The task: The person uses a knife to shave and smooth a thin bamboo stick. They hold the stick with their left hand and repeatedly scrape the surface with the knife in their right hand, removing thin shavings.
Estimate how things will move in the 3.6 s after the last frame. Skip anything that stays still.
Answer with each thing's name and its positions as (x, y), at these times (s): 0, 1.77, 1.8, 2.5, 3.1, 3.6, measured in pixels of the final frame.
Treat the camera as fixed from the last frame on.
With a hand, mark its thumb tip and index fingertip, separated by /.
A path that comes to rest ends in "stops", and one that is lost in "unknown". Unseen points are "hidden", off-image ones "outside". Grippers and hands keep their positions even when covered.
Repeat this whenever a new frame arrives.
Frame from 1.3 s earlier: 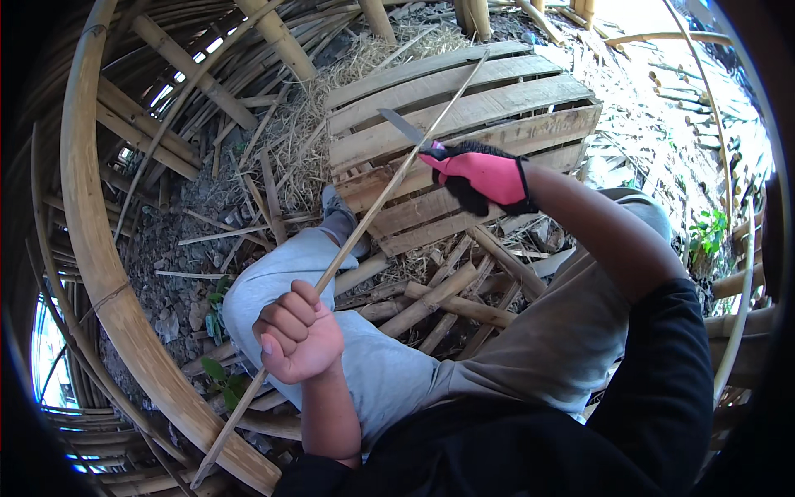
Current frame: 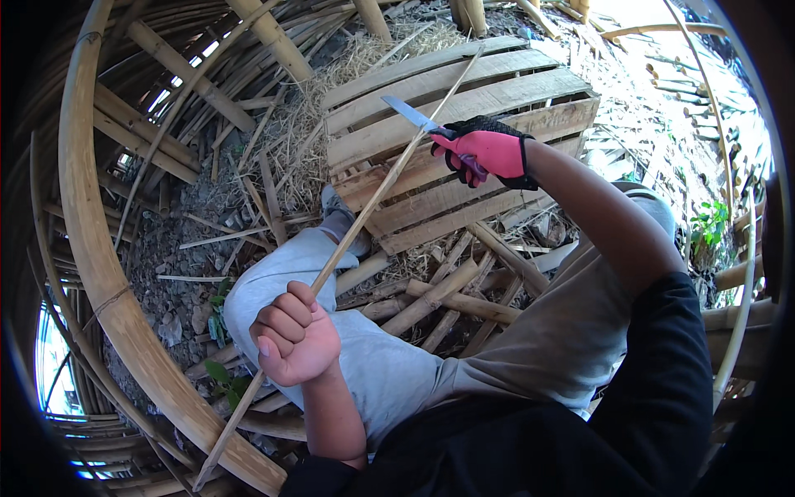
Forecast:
knife with pink handle: (431, 127) (417, 148) (415, 147) (414, 143) (408, 158) (412, 151)
right hand: (438, 137)/(442, 160) (435, 130)/(447, 162) (438, 125)/(449, 156) (433, 132)/(447, 172) (422, 152)/(445, 183) (420, 156)/(440, 186)

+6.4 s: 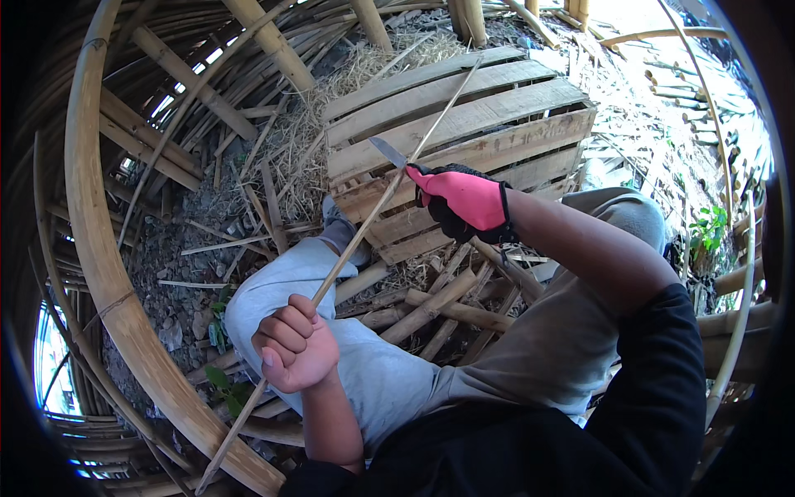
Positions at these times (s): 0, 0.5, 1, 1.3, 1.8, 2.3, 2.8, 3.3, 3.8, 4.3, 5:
knife with pink handle: (407, 166) (407, 160) (404, 170) (402, 171) (402, 171) (398, 168) (406, 169) (401, 171) (409, 178) (422, 163) (386, 169)
right hand: (414, 164)/(428, 196) (414, 169)/(421, 194) (422, 171)/(429, 192) (423, 175)/(432, 190) (420, 180)/(427, 195) (409, 169)/(434, 202) (404, 182)/(418, 181) (434, 185)/(420, 156) (431, 193)/(431, 186) (427, 166)/(433, 158) (416, 183)/(407, 154)

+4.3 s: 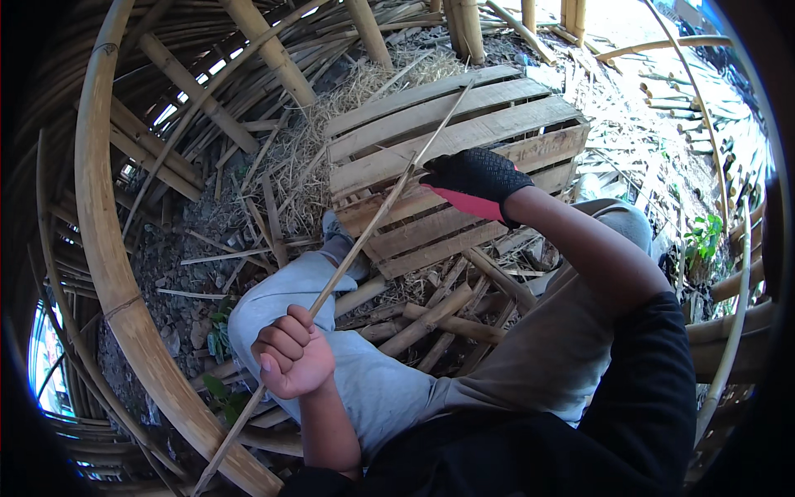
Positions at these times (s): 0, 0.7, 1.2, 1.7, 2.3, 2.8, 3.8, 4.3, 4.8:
knife with pink handle: (420, 181) (386, 187) (390, 201) (378, 220) (436, 124) (452, 114) (432, 139) (418, 149) (414, 150)
right hand: (425, 184)/(431, 176) (415, 201)/(406, 173) (417, 214)/(417, 208) (410, 240)/(397, 206) (434, 136)/(448, 140) (439, 115)/(454, 143) (441, 126)/(458, 151) (423, 145)/(445, 171) (417, 144)/(440, 171)

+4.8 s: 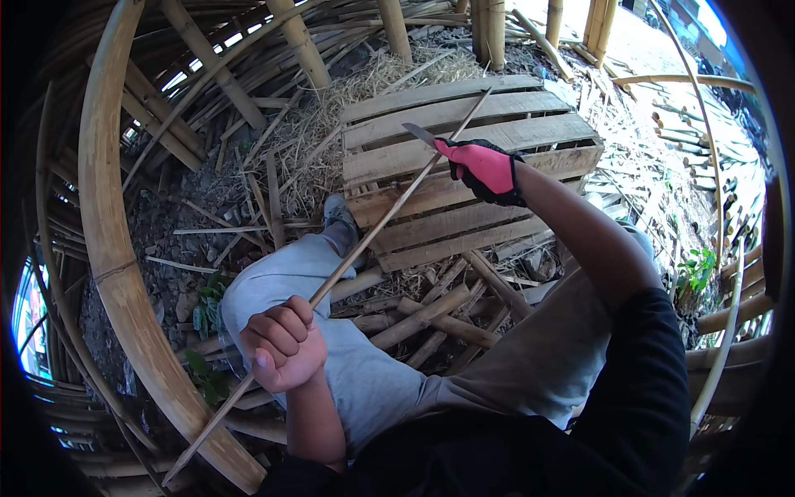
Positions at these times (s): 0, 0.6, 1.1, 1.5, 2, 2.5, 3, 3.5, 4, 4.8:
thin bamboo stick: (344, 263) (348, 263) (343, 262) (345, 260) (339, 259) (341, 255) (340, 254) (352, 252) (376, 270) (357, 257)
knife with pink handle: (436, 144) (428, 147) (396, 186) (432, 149) (419, 156) (398, 181) (395, 167) (405, 217) (410, 244) (420, 149)
left hand: (262, 348)/(280, 358) (263, 343)/(280, 354) (257, 345)/(276, 358) (252, 343)/(273, 358) (246, 335)/(273, 354) (240, 335)/(270, 356) (232, 332)/(268, 352) (209, 367)/(261, 377) (231, 423)/(284, 409) (220, 411)/(267, 403)
right hand: (440, 139)/(458, 169) (420, 142)/(443, 177) (410, 158)/(430, 204) (411, 154)/(426, 197) (413, 156)/(426, 200) (399, 170)/(417, 215) (400, 187)/(398, 171) (403, 240)/(396, 179) (419, 265)/(404, 202) (428, 166)/(430, 143)

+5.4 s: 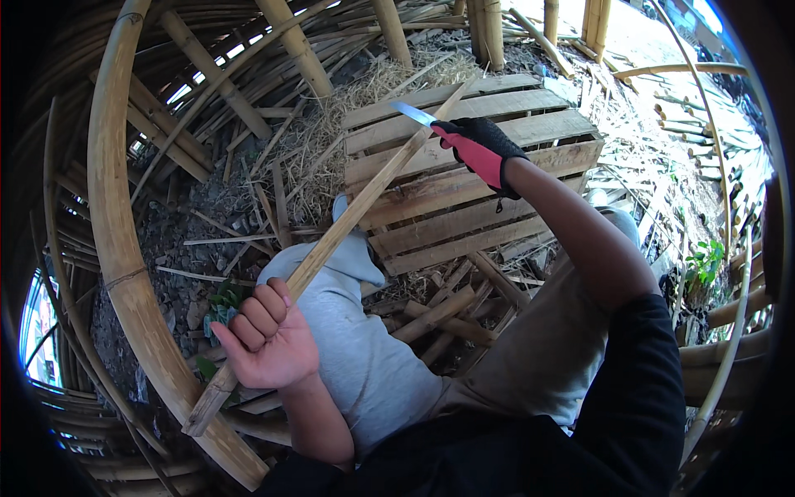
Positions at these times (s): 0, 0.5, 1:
knife with pink handle: (434, 123) (423, 135) (419, 135)
left hand: (208, 322)/(254, 348) (220, 342)/(255, 355) (219, 333)/(251, 355)
right hand: (438, 136)/(446, 151) (419, 141)/(440, 166) (406, 142)/(429, 174)

